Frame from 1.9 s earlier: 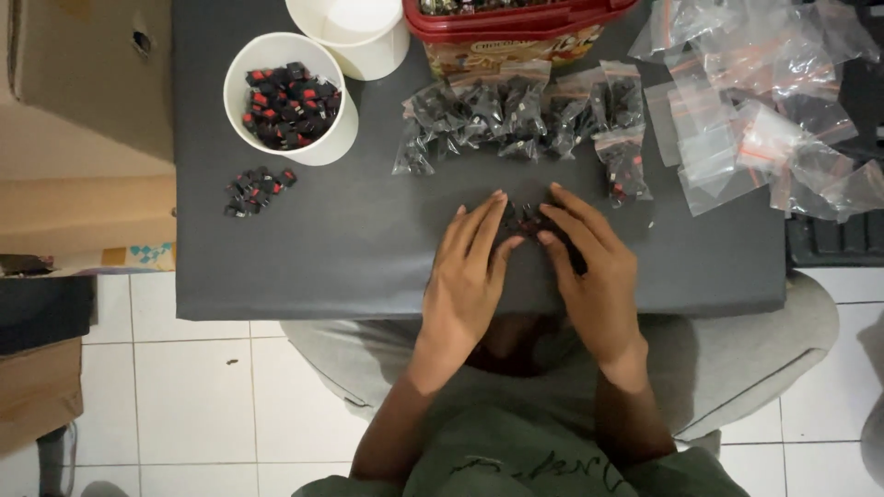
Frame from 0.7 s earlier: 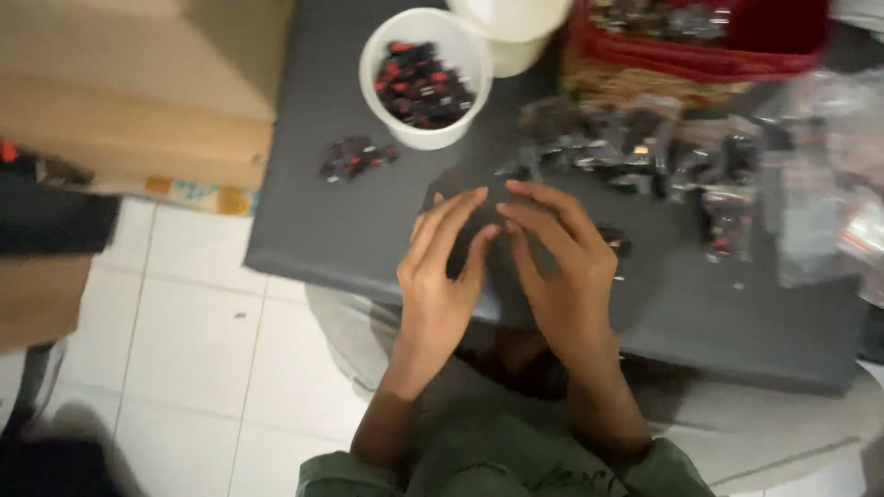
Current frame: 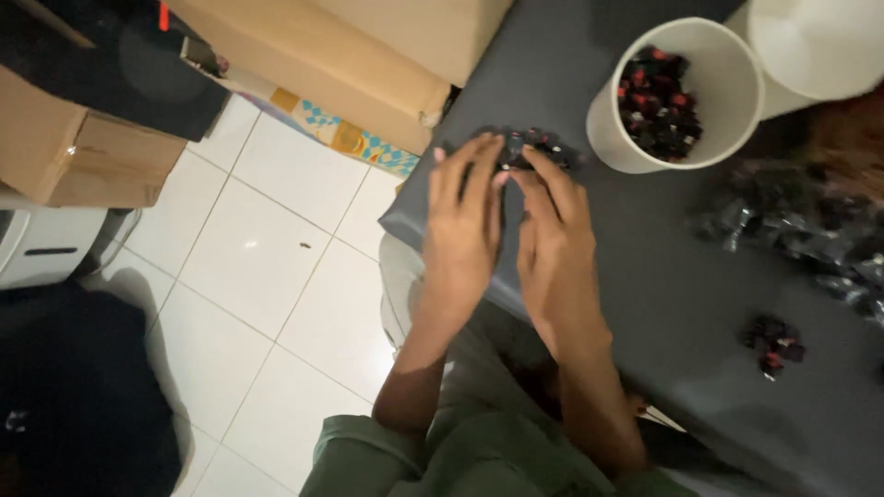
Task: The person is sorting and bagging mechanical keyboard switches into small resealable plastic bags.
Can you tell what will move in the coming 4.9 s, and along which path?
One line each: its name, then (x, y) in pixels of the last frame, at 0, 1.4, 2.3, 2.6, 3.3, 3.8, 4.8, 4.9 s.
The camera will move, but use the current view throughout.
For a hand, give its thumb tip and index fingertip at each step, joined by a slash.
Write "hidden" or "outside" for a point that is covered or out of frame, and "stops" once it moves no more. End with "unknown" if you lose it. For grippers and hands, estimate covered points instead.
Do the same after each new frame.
black and red switch: (500, 160) (803, 341) hidden hidden hidden hidden hidden hidden
black and red switch: (519, 162) (852, 364) hidden hidden hidden hidden hidden hidden
black and red switch: hidden hidden hidden hidden hidden hidden (767, 319) (810, 338)
black and red switch: hidden (540, 180) (540, 180) (540, 180) (540, 180) (543, 168) (763, 335) (811, 350)
left hand: (508, 175)/(503, 140) (788, 342)/(803, 330) (769, 332)/(820, 322) (768, 343)/(824, 328) (619, 262)/(617, 224) (505, 175)/(501, 138) (747, 317)/(785, 307) (792, 337)/(830, 323)
right hand: (532, 205)/(513, 178) (855, 371)/(875, 361) (789, 373)/(823, 352) (798, 375)/(841, 356) (677, 295)/(730, 254) (527, 204)/(531, 178) (808, 359)/(805, 351) (857, 371)/(858, 365)

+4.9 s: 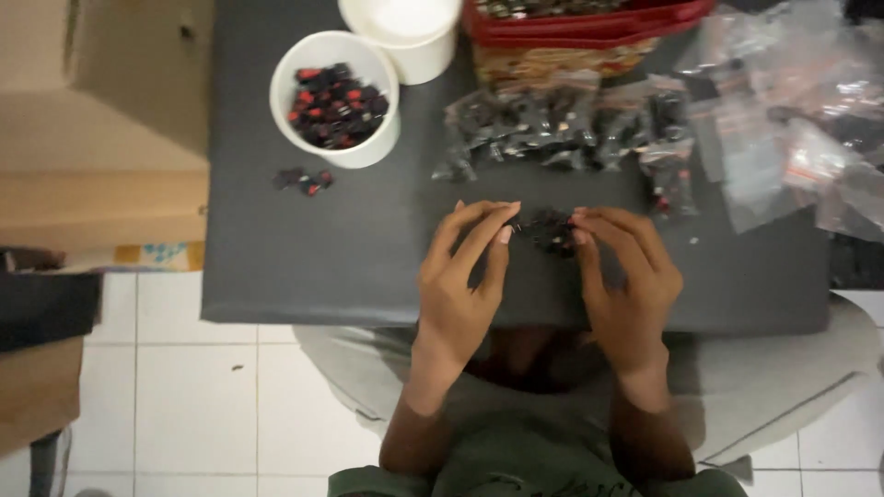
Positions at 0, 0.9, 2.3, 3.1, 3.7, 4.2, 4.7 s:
bunch of black and red switches: (552, 232) (552, 232) (552, 232) (546, 235) (554, 246) (560, 252) (558, 241)
left hand: (505, 229)/(517, 205) (521, 226)/(550, 186) (513, 229)/(540, 194) (509, 228)/(534, 193) (540, 236)/(571, 197) (583, 265)/(583, 200) (571, 249)/(583, 200)
right hand: (583, 225)/(576, 221) (600, 221)/(584, 216) (585, 227)/(578, 223) (576, 233)/(559, 216) (564, 241)/(558, 224) (576, 252)/(564, 230) (588, 247)/(579, 237)

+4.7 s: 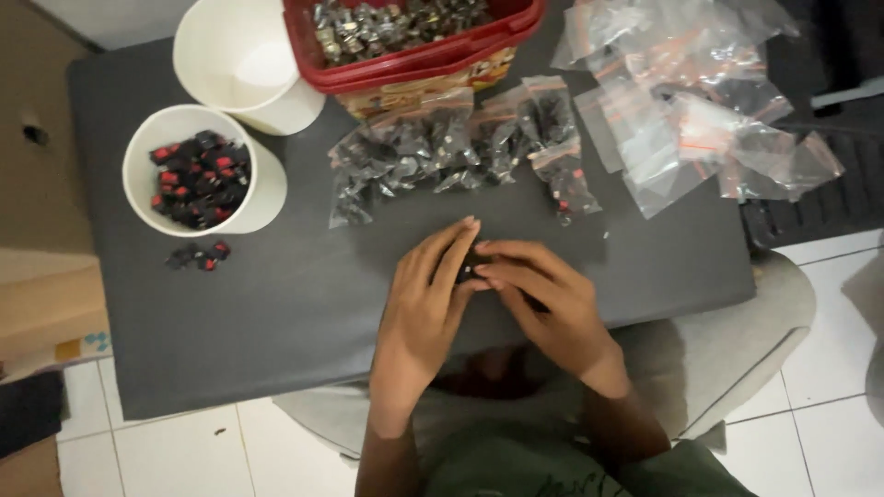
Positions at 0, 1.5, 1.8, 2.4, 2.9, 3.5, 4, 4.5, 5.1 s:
small clear zip bag: hidden (656, 149) (650, 149) (657, 149) (691, 236) (686, 218) (712, 193) (578, 270) (474, 285)
bunch of black and red switches: (471, 265) (444, 274) stops
left hand: (477, 277)/(475, 226) (669, 233)/(672, 181) (653, 236)/(664, 191) (685, 227)/(677, 170) (676, 244)/(673, 238) (714, 199)/(720, 142) (703, 203)/(714, 180) (579, 303)/(591, 248) (466, 300)/(466, 290)
right hand: (489, 275)/(475, 267) (670, 209)/(664, 184) (660, 214)/(657, 180) (678, 220)/(668, 183) (711, 229)/(712, 216) (711, 204)/(712, 194) (708, 211)/(728, 189) (592, 257)/(593, 230) (483, 261)/(461, 245)

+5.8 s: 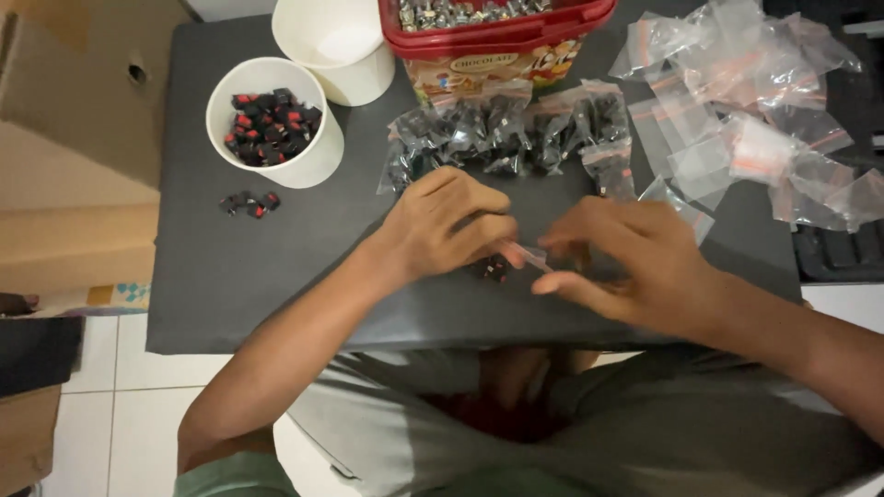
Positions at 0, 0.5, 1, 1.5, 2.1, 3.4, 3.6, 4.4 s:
small clear zip bag: (529, 255) (515, 267) (504, 238) (495, 216) (509, 227) (501, 216) (495, 230) (500, 251)
left hand: (529, 255)/(508, 226) (497, 274)/(507, 237) (500, 226)/(500, 213) (487, 191)/(495, 189) (495, 194)/(510, 208) (467, 203)/(489, 206) (473, 210)/(482, 213) (473, 227)/(485, 234)
right hand: (541, 290)/(552, 248) (535, 277)/(520, 262) (508, 234)/(532, 247) (505, 210)/(506, 226) (523, 221)/(508, 229) (506, 231)/(508, 224) (499, 235)/(501, 251) (500, 250)/(499, 256)

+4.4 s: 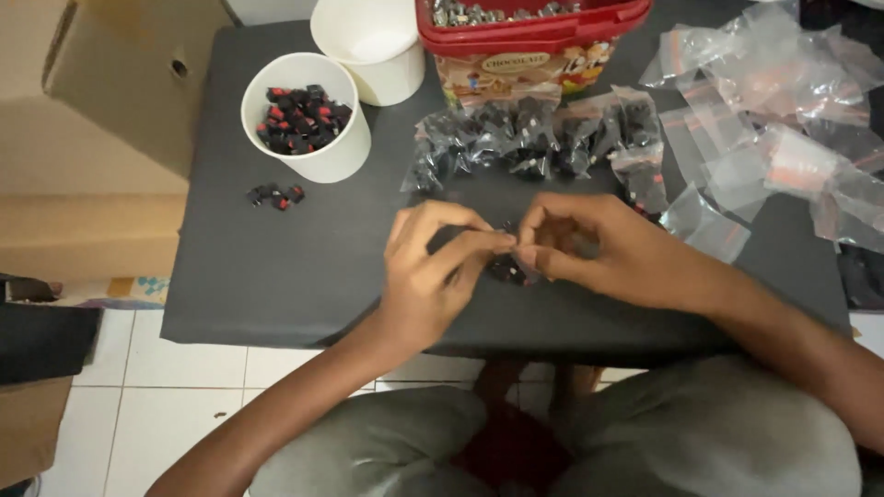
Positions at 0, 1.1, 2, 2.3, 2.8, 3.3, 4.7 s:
small clear zip bag: (522, 257) (542, 257) (526, 253) (522, 238) (526, 219) (527, 222) (548, 246)
left hand: (495, 232)/(508, 237) (518, 236)/(526, 239) (504, 231)/(525, 241) (505, 232)/(520, 232) (522, 246)/(521, 237) (512, 237)/(529, 227) (567, 267)/(570, 207)
right hand: (522, 256)/(521, 263) (542, 250)/(541, 268) (531, 257)/(538, 258) (528, 250)/(534, 248) (528, 264)/(532, 267) (533, 221)/(543, 216) (578, 233)/(548, 236)

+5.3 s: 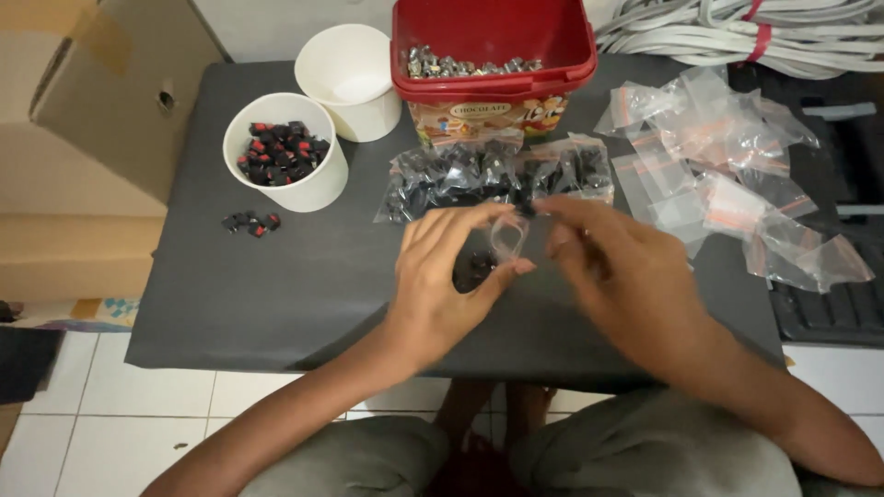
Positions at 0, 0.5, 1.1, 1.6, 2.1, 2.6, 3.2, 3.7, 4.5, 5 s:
small clear zip bag: (507, 242) (506, 227) (491, 221) (501, 234) (490, 236) (491, 235) (503, 246) (486, 242) (502, 247) (507, 255)
black and red switch: hidden hidden (523, 271) (523, 209) hidden hidden hidden hidden hidden hidden
black and red switch: hidden hidden hidden hidden hidden hidden hidden hidden (541, 214) (516, 246)
left hand: (530, 265)/(511, 216) (530, 252)/(512, 196) (511, 251)/(493, 194) (523, 259)/(502, 212) (510, 265)/(492, 211) (508, 265)/(494, 214) (516, 279)/(507, 222) (503, 271)/(491, 214) (515, 284)/(507, 221) (520, 293)/(512, 230)
right hand: (563, 239)/(546, 207) (499, 297)/(508, 275) (527, 292)/(522, 282) (524, 225)/(522, 199) (547, 213)/(527, 209) (522, 270)/(512, 258) (521, 259)/(516, 235) (498, 301)/(486, 263) (541, 230)/(543, 208) (521, 265)/(521, 243)

